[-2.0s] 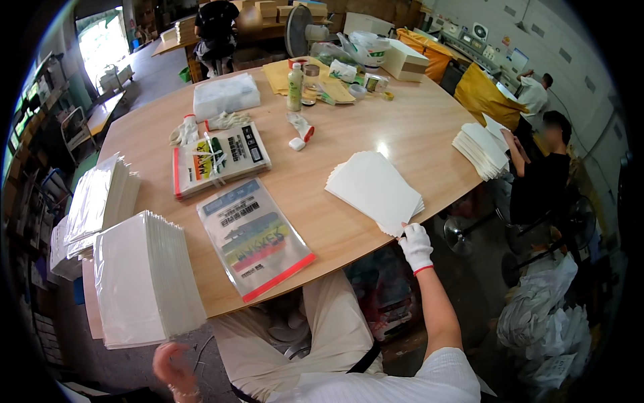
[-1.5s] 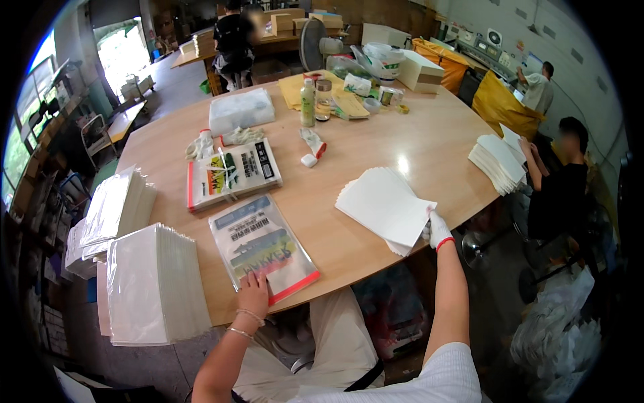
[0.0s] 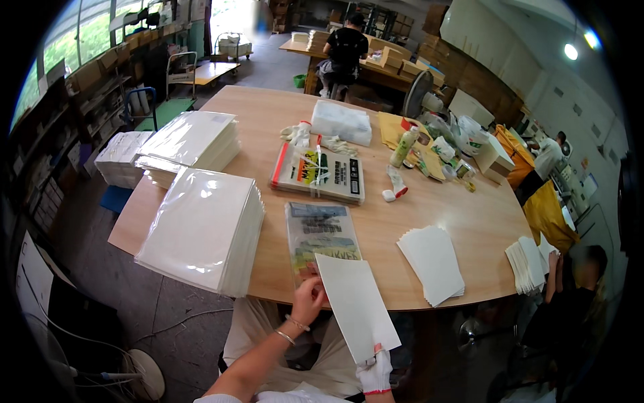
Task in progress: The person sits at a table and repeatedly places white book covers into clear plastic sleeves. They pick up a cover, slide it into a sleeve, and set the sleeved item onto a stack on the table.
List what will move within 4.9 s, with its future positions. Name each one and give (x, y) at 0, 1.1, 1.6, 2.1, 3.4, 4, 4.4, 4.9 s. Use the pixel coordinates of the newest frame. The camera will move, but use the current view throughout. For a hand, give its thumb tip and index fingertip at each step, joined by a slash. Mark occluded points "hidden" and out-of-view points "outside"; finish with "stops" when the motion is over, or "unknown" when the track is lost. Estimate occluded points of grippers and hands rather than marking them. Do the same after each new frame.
white book cover: (356, 304) (335, 271) (330, 275) (328, 278) (186, 220) (195, 220) stops
clear printed plastic sleeve: (322, 242) (336, 272) (332, 277) (332, 278) (187, 220) (195, 220) stops
white book cover: (435, 264) (435, 264) (435, 264) (435, 264) (435, 264) (441, 264) (449, 264) (354, 316)
clear printed plastic sleeve: hidden (312, 221) (312, 221) (312, 221) (312, 221) (312, 221) (320, 249) (320, 243)
left hand: (325, 290)/(324, 282) (302, 325)/(312, 327) (290, 326)/(297, 327) (294, 321)/(288, 319) (124, 245)/(117, 230) (321, 292)/(325, 284) (305, 277)/(307, 273) (292, 259)/(288, 253)
right hand: (379, 343)/(378, 341) (312, 332)/(316, 329) (408, 358)/(410, 362) (369, 321)/(370, 320) (281, 292)/(277, 286) (444, 298)/(443, 297) (461, 285)/(459, 282) (383, 345)/(380, 334)

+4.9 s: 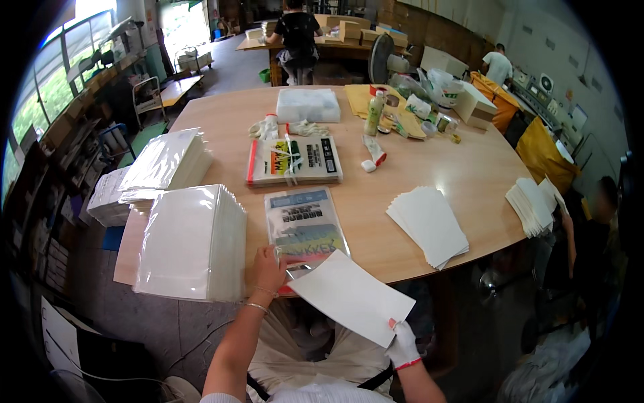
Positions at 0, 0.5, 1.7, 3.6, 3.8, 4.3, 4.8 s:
white book cover: (352, 296) (357, 300) (330, 253) (188, 225) (176, 234) stops
clear printed plastic sleeve: (305, 230) (302, 233) (330, 255) (187, 224) (176, 234) stops
left hand: (279, 253)/(275, 247) (292, 281)/(284, 265) (307, 314)/(317, 316) (151, 272)/(152, 261) (134, 273)/(133, 259) (207, 321)/(206, 316) (295, 273)/(297, 263)
right hand: (390, 320)/(386, 310) (394, 329)/(392, 315) (319, 319)/(321, 313) (246, 275)/(240, 263) (210, 280)/(207, 276) (435, 268)/(440, 259) (460, 235)/(456, 240)

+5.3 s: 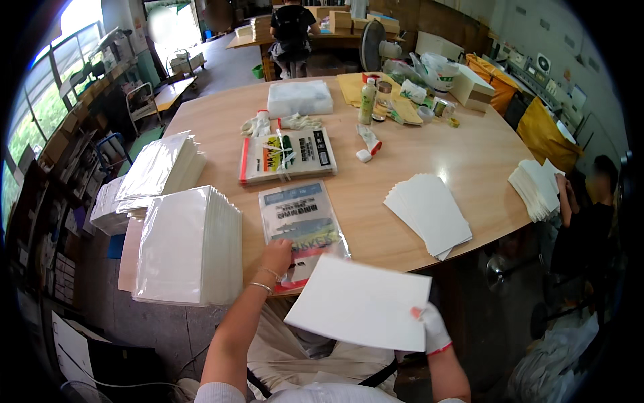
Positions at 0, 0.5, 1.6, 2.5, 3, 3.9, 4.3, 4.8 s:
white book cover: (362, 302) (351, 289) (325, 248) (319, 253) (322, 253) (315, 231) (322, 214) (314, 204)
clear printed plastic sleeve: (302, 228) (301, 224) (326, 250) (319, 256) (321, 255) (315, 231) (322, 214) (313, 204)
clear printed plastic sleeve: hidden hidden (286, 205) (286, 205) (286, 205) (309, 267) (317, 244) (317, 243)
left hand: (289, 249)/(289, 244) (286, 250)/(283, 252) (340, 311)/(341, 304) (290, 316)/(299, 315) (295, 311)/(293, 306) (289, 249)/(294, 245) (299, 218)/(305, 214) (289, 200)/(296, 197)
right hand: (414, 308)/(403, 300) (386, 317)/(385, 303) (352, 288)/(346, 285) (440, 312)/(440, 313) (374, 294)/(374, 292) (370, 259)/(378, 259) (372, 237)/(365, 240) (353, 274)/(360, 264)

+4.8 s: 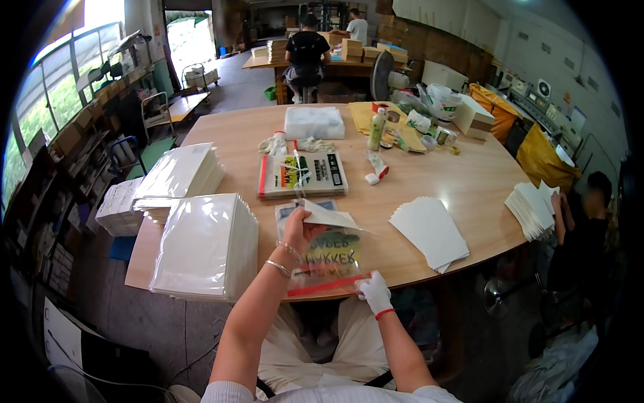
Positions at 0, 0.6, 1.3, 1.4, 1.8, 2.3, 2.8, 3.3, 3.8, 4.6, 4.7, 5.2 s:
white book cover: (330, 217) (331, 229) (202, 237) (197, 240) stops
clear printed plastic sleeve: (330, 217) (331, 229) (202, 237) (197, 240) stops
white book cover: (433, 233) (433, 233) (433, 233) (433, 233) (439, 230) (437, 227) (405, 281) (367, 292) (363, 299) (341, 263) stops
clear printed plastic sleeve: (327, 257) (318, 277) (312, 258) (314, 250) (319, 246) (314, 249) (314, 244) (313, 236) (317, 248) (340, 266) stops
left hand: (309, 212)/(315, 209) (304, 237)/(311, 227) (156, 274)/(146, 260) (172, 284)/(158, 269) (322, 274)/(316, 258) (318, 281)/(318, 272) (320, 272)/(320, 267) (308, 269)/(306, 267) (341, 297)/(349, 293) (319, 319)/(328, 320) (316, 319)/(327, 320) (308, 321)/(310, 316)
right hand: (361, 284)/(368, 276) (365, 254)/(360, 240) (263, 265)/(256, 258) (310, 276)/(304, 272) (439, 270)/(443, 262) (463, 250)/(456, 254) (445, 296)/(441, 286) (405, 316)/(403, 306) (394, 330)/(391, 323) (341, 321)/(341, 318) (326, 323)/(329, 319) (439, 313)/(440, 314)

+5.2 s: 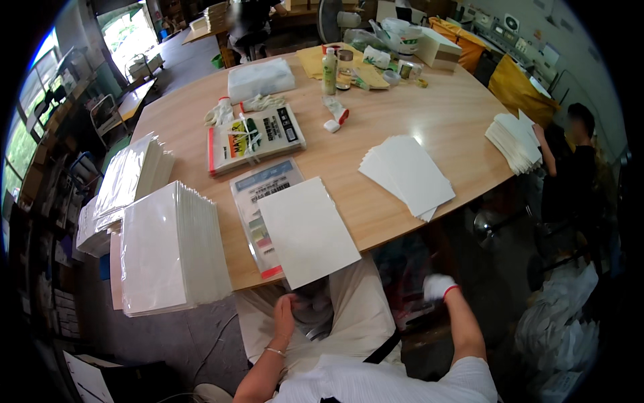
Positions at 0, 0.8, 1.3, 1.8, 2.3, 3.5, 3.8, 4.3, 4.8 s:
white book cover: (308, 231) (309, 235) (237, 239) (159, 244) (152, 250) stops
clear printed plastic sleeve: (308, 233) (308, 236) (238, 238) (159, 244) (152, 250) stops
white book cover: (415, 175) (415, 175) (415, 175) (415, 175) (416, 174) (335, 259) (338, 265) (328, 269) (305, 227)
clear printed plastic sleeve: (260, 191) (260, 191) (260, 191) (260, 191) (260, 191) (279, 205) (275, 206) (308, 224) (309, 229)
left hand: (291, 299)/(292, 293) (281, 287)/(282, 290) (215, 296)/(211, 292) (123, 297)/(115, 286) (243, 305)/(246, 301) (268, 237)/(266, 240) (272, 244)/(274, 240) (338, 288)/(339, 281) (304, 294)/(308, 289)
right hand: (430, 264)/(431, 264) (361, 255)/(368, 257) (300, 273)/(292, 261) (241, 278)/(238, 277) (421, 217)/(428, 207) (382, 289)/(376, 278) (377, 291)/(377, 279) (355, 303)/(353, 297) (331, 291)/(329, 290)

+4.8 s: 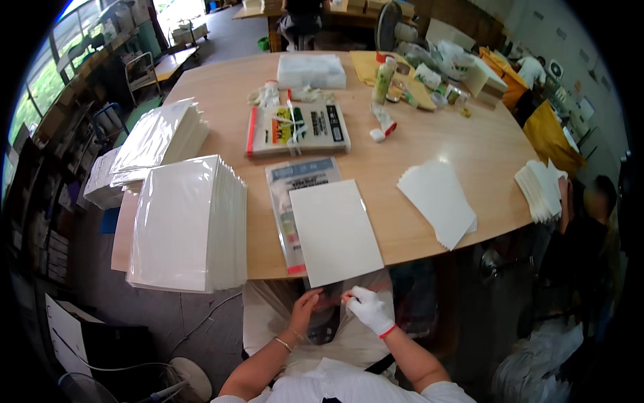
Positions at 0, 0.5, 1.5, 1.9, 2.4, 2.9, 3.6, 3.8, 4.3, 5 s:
white book cover: (336, 232) (333, 233) (332, 242) (307, 243) (177, 217) (173, 222) stops
clear printed plastic sleeve: (336, 234) (332, 236) (332, 242) (307, 243) (177, 217) (173, 222) stops
white book cover: (441, 203) (441, 203) (441, 203) (441, 203) (441, 203) (443, 206) (446, 204) (415, 246) (363, 268) (353, 269)
clear printed plastic sleeve: (292, 184) (292, 184) (292, 184) (292, 184) (292, 184) (292, 184) (317, 212) (311, 210) (313, 203) (334, 227)
left hand: (316, 297)/(321, 292) (304, 297)/(319, 297) (291, 282)/(294, 286) (276, 290)/(273, 281) (130, 256)/(127, 242) (217, 302)/(218, 298) (306, 243)/(305, 238) (298, 234)/(298, 231) (295, 237)/(295, 236) (352, 294)/(353, 286)
right hand: (346, 300)/(345, 298) (437, 268)/(437, 271) (376, 270)/(383, 271) (340, 286)/(337, 272) (224, 259)/(220, 260) (460, 255)/(460, 253) (470, 229)/(467, 226) (455, 271)/(449, 261) (400, 304)/(397, 294) (373, 311)/(371, 306)

